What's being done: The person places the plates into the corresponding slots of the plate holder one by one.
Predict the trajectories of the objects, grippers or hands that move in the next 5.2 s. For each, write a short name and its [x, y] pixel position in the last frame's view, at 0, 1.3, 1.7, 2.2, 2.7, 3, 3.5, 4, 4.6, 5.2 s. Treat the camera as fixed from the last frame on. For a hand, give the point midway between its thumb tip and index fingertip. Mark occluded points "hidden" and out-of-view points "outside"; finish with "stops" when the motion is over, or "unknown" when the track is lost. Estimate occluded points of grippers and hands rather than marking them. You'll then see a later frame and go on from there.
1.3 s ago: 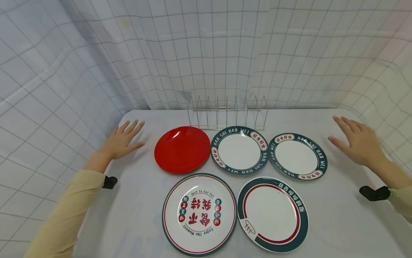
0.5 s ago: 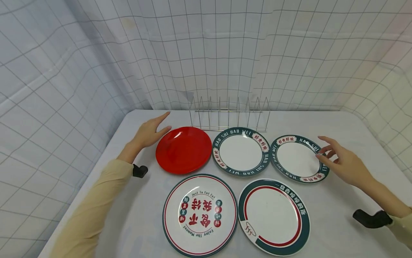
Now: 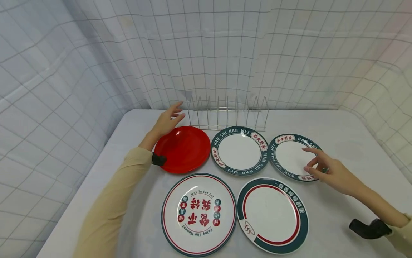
white plate with teal rim and red ring: [273, 216] [273, 216] [273, 216] [272, 215] [273, 217] [274, 215] [276, 212] [278, 205] [275, 179] [264, 158]
left hand: [177, 109] [185, 105] stops
right hand: [297, 160] [281, 189] [277, 192] [276, 190] [275, 193] [277, 191] [282, 185] [288, 178] [290, 160] [279, 145]

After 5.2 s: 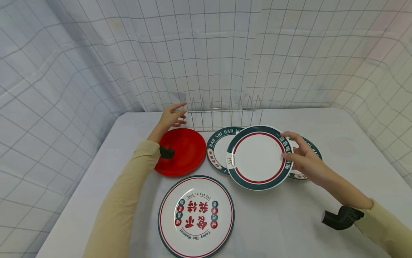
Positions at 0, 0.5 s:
white plate with teal rim and red ring: [259, 158] [249, 139]
right hand: [274, 144] [264, 126]

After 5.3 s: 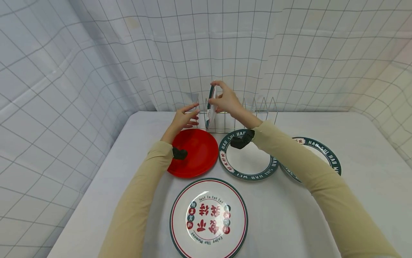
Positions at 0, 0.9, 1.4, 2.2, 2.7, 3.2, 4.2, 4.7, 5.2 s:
right hand: [203, 92] [203, 92] [204, 95] [218, 110] [229, 128] [239, 154] [236, 193] [226, 197] [222, 197]

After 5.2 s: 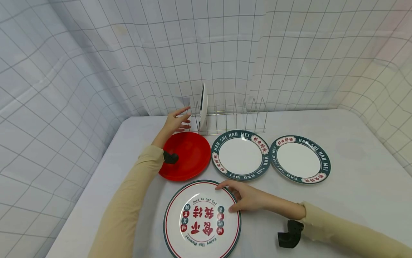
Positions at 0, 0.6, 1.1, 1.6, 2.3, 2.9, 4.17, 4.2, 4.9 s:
white plate with red Chinese characters: [202, 221] [207, 221] [207, 222] [209, 221] [216, 216] [225, 212] [244, 160] [244, 158] [241, 133]
right hand: [215, 199] [217, 199] [218, 200] [219, 199] [227, 190] [236, 188] [260, 149] [260, 148] [252, 126]

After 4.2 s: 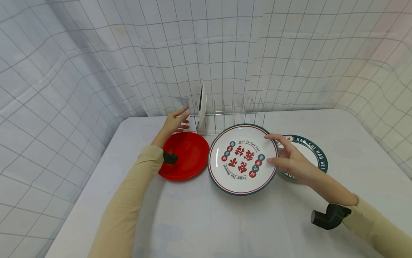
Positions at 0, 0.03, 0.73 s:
white plate with red Chinese characters: [243, 159] [243, 158] [239, 133]
right hand: [258, 149] [258, 147] [251, 126]

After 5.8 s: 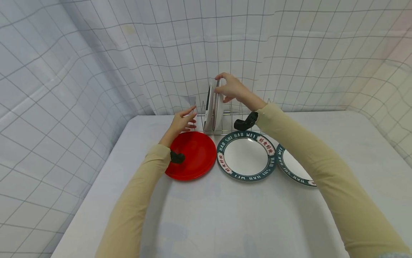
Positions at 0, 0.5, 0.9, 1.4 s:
right hand: [208, 84] [209, 85] [210, 88] [223, 98]

